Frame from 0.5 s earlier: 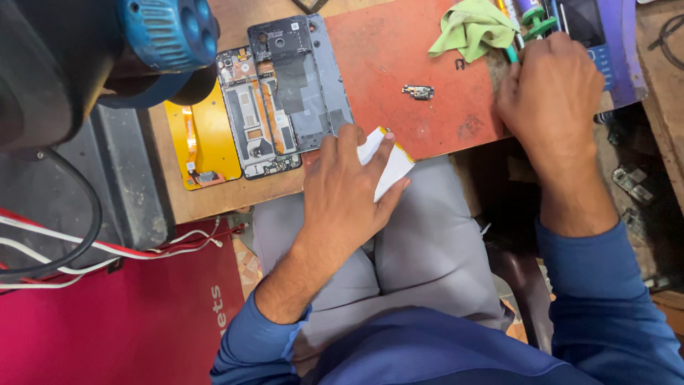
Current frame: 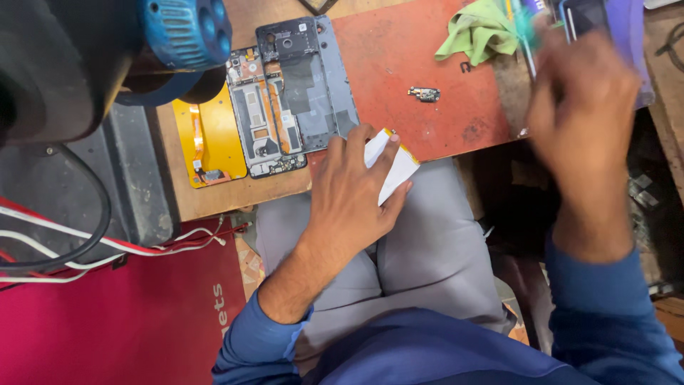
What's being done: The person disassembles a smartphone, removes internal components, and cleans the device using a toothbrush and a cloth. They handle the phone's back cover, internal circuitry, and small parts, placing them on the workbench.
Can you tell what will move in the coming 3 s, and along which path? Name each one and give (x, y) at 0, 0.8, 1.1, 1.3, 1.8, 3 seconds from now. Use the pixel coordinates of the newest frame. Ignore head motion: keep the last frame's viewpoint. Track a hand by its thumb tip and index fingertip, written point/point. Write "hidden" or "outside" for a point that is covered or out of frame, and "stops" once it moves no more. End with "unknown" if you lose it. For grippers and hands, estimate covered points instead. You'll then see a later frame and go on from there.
teal toothbrush: (527, 32) (420, 150) (426, 156) (420, 149) (422, 152) (419, 155)
right hand: (549, 77)/(537, 50) (461, 196)/(438, 159) (463, 195)/(438, 156) stops

